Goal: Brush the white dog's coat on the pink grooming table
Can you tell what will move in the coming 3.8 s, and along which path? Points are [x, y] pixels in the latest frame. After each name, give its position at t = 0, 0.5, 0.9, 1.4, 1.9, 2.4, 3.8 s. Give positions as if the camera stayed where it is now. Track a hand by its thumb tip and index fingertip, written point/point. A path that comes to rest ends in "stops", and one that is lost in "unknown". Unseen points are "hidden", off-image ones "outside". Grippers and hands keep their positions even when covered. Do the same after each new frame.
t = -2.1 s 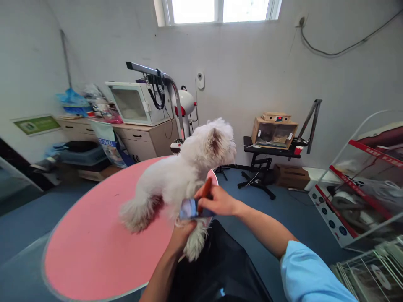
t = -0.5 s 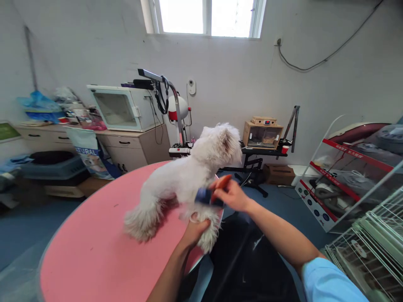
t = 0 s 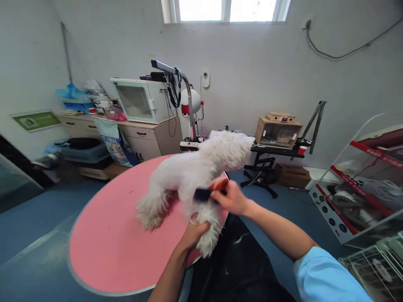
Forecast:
slicker brush with orange handle: [209, 193] [223, 168] [209, 185] [210, 193] [214, 189] [223, 183] [229, 202]
right hand: [212, 188]/[215, 187] [215, 178]/[217, 178] [210, 178]/[212, 177] [211, 183]/[213, 182] [215, 180]/[216, 180] [221, 184]/[222, 183] [234, 185]/[235, 185]

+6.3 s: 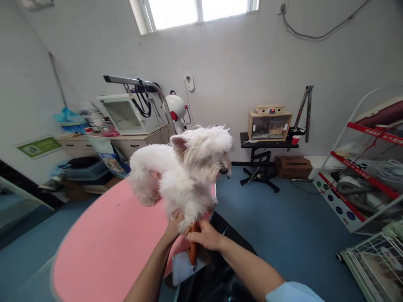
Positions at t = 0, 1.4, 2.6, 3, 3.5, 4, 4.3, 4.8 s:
slicker brush with orange handle: [192, 254] [203, 208] [208, 207] [220, 196] [217, 196] [214, 191] [212, 185] [212, 182]
left hand: [188, 207]/[187, 211] [180, 211]/[191, 220] [180, 212]/[189, 212] [182, 211]/[190, 209] [182, 210]/[190, 208] [182, 211]/[194, 214] [184, 212]/[193, 213] [198, 221]/[199, 212]
right hand: [186, 243]/[187, 239] [210, 201]/[210, 200] [204, 203]/[205, 201] [214, 199]/[216, 198] [215, 198]/[218, 197] [216, 196]/[219, 194] [208, 195]/[210, 193] [206, 194]/[207, 191]

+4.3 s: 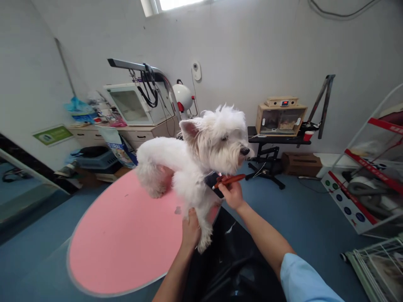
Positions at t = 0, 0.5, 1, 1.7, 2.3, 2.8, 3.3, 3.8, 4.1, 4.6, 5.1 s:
slicker brush with orange handle: [222, 181] [222, 178] [213, 185] [207, 201] [203, 185] [203, 194] [204, 199] [203, 205] [205, 196] [208, 198] [206, 204]
left hand: [192, 207]/[200, 208] [206, 217]/[207, 208] [207, 217]/[202, 200] [209, 217]/[204, 203] [209, 226]/[210, 215] [208, 226]/[211, 217] [207, 225]/[209, 218] [206, 226]/[205, 220] [208, 225]/[206, 220] [210, 224]/[209, 219] [208, 225]/[212, 218]
right hand: [217, 192]/[219, 189] [215, 191]/[217, 188] [210, 196]/[211, 194] [213, 194]/[214, 190] [207, 187]/[208, 186] [208, 195]/[207, 194] [209, 197]/[209, 195] [208, 198]/[208, 197] [208, 197]/[209, 196] [211, 192]/[213, 189] [212, 195]/[214, 193]

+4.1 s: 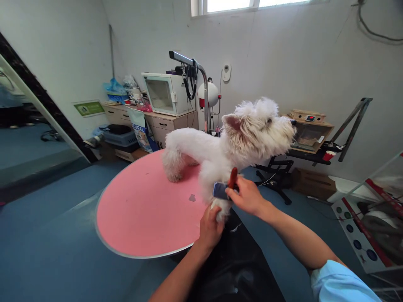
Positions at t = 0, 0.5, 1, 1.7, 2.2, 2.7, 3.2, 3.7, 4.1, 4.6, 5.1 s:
slicker brush with orange handle: [227, 187] [230, 189] [228, 194] [244, 177] [238, 180] [235, 184] [232, 191] [231, 201] [260, 179] [253, 180] [250, 183]
small white dog: [220, 153] [220, 153] [220, 154] [219, 156] [219, 157] [220, 157] [219, 158] [220, 159] stops
left hand: [221, 216]/[221, 210] [223, 215]/[224, 210] [221, 216]/[226, 210] [221, 216]/[226, 210] [221, 216]/[226, 212] [222, 216]/[225, 214] [220, 219]/[221, 219] [222, 219]/[226, 217] [224, 220]/[231, 217] [226, 219]/[233, 216] [226, 222]/[231, 221]
right hand: [230, 188]/[231, 188] [234, 185]/[235, 182] [235, 188]/[236, 186] [236, 185]/[237, 185] [237, 187]/[238, 188] [236, 187]/[238, 189] [244, 184]/[245, 186] [240, 187]/[240, 187] [250, 184]/[251, 185] [250, 187]/[250, 187] [248, 189]/[249, 189]

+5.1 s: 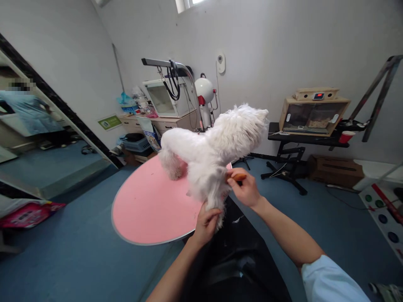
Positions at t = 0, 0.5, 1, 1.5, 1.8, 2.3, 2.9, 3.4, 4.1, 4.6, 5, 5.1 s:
slicker brush with orange handle: [231, 176] [226, 176] [223, 181] [226, 184] [232, 175] [220, 180] [232, 181] [247, 175] [233, 207] [220, 243] [208, 189] [212, 172]
left hand: [216, 214]/[222, 213] [214, 217]/[219, 217] [212, 218]/[217, 219] [210, 214]/[202, 199] [210, 213]/[203, 198] [209, 213]/[203, 198] [211, 211]/[205, 198] [213, 211]/[206, 198] [211, 210]/[208, 199] [213, 192]/[220, 200] [208, 207]/[212, 203] [205, 207]/[210, 204]
right hand: [229, 182]/[230, 182] [225, 185]/[227, 184] [223, 185]/[225, 183] [234, 177]/[237, 176] [234, 179]/[237, 178] [223, 181]/[224, 180] [231, 182]/[232, 179] [238, 176]/[239, 175] [234, 195]/[236, 193] [221, 238]/[222, 232] [214, 193]/[217, 189] [213, 181]/[217, 177]

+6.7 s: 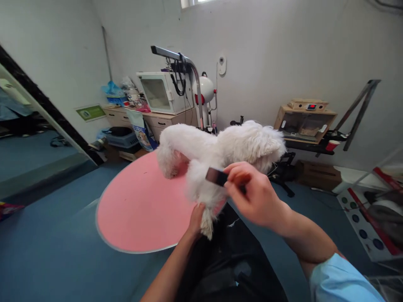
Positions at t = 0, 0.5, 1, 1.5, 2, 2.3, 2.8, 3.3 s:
slicker brush with orange handle: [225, 178] [225, 208] [225, 229] [226, 186] [226, 193] [230, 185] [225, 190] [222, 201]
small white dog: [214, 157] [210, 158] [205, 159] [205, 158] [201, 159] [203, 157] stops

